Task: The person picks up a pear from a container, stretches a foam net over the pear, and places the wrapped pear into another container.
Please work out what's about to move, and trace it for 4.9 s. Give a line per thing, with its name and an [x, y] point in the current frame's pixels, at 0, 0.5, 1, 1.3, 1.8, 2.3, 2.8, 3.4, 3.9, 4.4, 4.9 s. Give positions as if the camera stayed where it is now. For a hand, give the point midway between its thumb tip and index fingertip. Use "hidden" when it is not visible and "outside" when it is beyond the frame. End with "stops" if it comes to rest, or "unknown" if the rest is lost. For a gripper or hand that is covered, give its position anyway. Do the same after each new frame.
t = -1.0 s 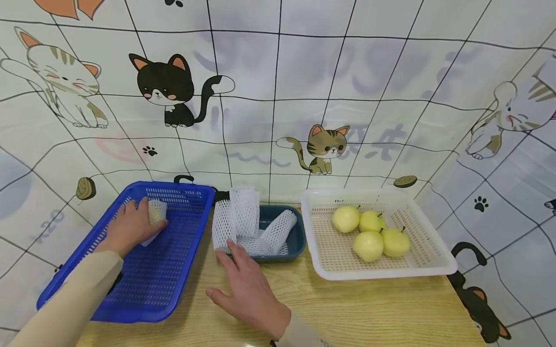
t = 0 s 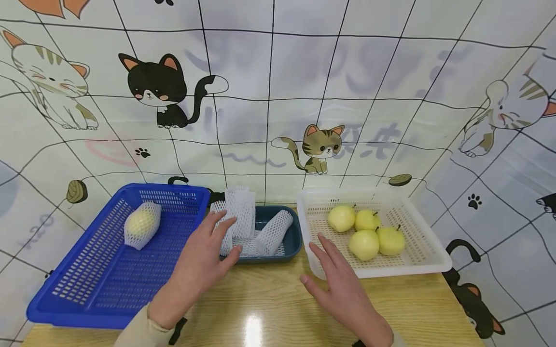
yellow pear: [390, 241] [390, 241] [390, 241] [390, 241] [390, 241] [390, 241] [388, 238] [394, 236] [394, 231] [367, 241] [328, 270]
left hand: [241, 233] [265, 239] [272, 238] [275, 242] [328, 284] [330, 291] [328, 293] [329, 292] [327, 289] [288, 258] [261, 258]
right hand: [309, 261] [321, 255] [325, 255] [338, 250] [386, 220] [398, 227] [389, 238] [398, 236] [398, 228] [369, 237] [336, 267]

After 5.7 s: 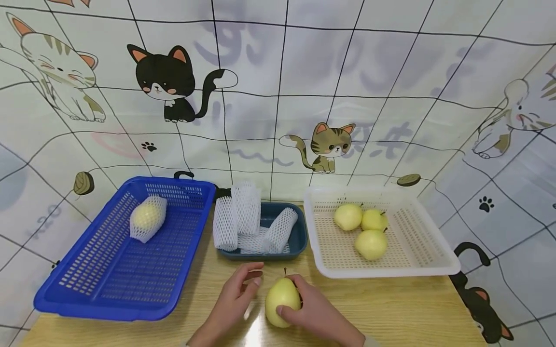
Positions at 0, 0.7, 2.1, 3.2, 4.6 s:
yellow pear: [283, 302] [274, 304] [271, 308] stops
white foam net sleeve: [281, 229] [281, 229] [281, 229] [281, 229] [272, 221]
left hand: [266, 271] [266, 282] [270, 299] [245, 269] [250, 255]
right hand: [283, 295] [275, 292] [276, 306] [275, 245] [279, 217]

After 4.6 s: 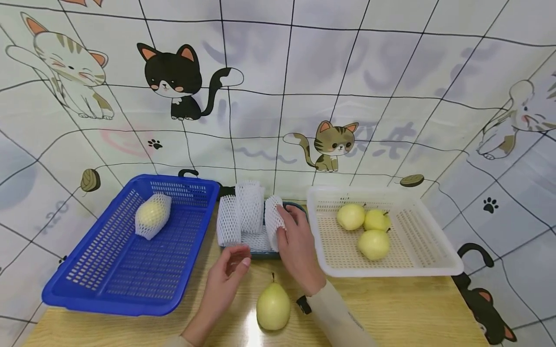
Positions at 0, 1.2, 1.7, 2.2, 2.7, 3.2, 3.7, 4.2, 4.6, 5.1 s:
white foam net sleeve: [275, 221] [285, 252] [283, 260] [281, 269] [276, 264] [274, 261] [270, 263] [271, 265] stops
left hand: [253, 254] [285, 255] [269, 251] [266, 250] [262, 250] [259, 274] [260, 276] [266, 277] [267, 275] [271, 296]
right hand: [282, 216] [293, 246] [294, 254] [295, 260] [302, 249] [295, 272] [291, 278] stops

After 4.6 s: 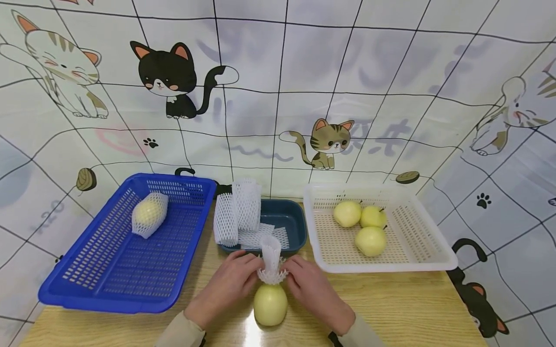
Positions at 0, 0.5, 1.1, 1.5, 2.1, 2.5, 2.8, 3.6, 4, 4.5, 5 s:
yellow pear: [270, 304] [271, 303] [269, 307] [269, 306] [266, 303] [266, 301] [266, 300] [268, 295] [269, 296] [271, 294] [271, 289]
left hand: [264, 272] [268, 293] [272, 300] [274, 302] [271, 300] [269, 297] [268, 296] [270, 292] stops
right hand: [287, 274] [286, 278] [286, 286] [287, 287] [281, 289] [272, 293] [272, 295] [274, 291] [276, 293] [278, 293] [279, 290]

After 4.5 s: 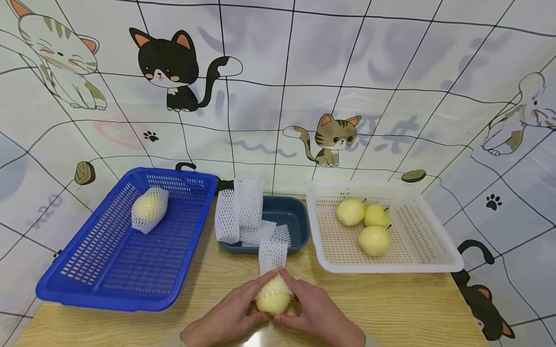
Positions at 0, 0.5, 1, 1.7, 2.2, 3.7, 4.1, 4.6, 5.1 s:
white foam net sleeve: [274, 268] [273, 271] [272, 273] [273, 279] [272, 285] [267, 287] [271, 294] stops
left hand: [277, 294] [275, 291] [277, 289] [279, 298] [274, 288] [265, 289] [268, 289] [269, 281] [273, 282]
right hand: [280, 293] [281, 290] [284, 289] [286, 292] [276, 291] [274, 296] [289, 276] stops

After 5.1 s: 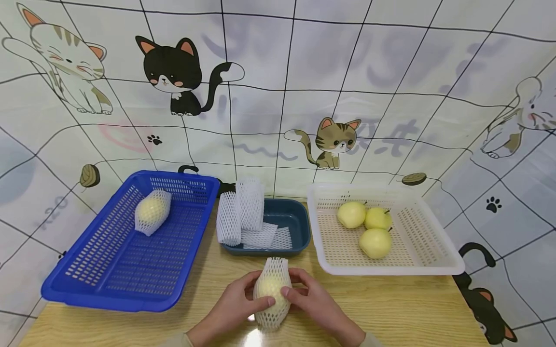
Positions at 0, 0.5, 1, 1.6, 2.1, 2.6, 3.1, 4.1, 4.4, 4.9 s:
yellow pear: [273, 294] [272, 287] [262, 279] [199, 239] [162, 209] [178, 207] [183, 209] [180, 212] stops
white foam net sleeve: [273, 293] [273, 286] [264, 277] [202, 237] [164, 208] [178, 205] [184, 207] [184, 211] stops
left hand: [274, 284] [274, 275] [269, 272] [204, 231] [167, 205] [181, 206] [186, 210] [185, 208] [185, 206] [184, 199]
right hand: [286, 279] [288, 276] [293, 268] [254, 264] [193, 280] [184, 284] [185, 285] [185, 284] [185, 283] [206, 277]

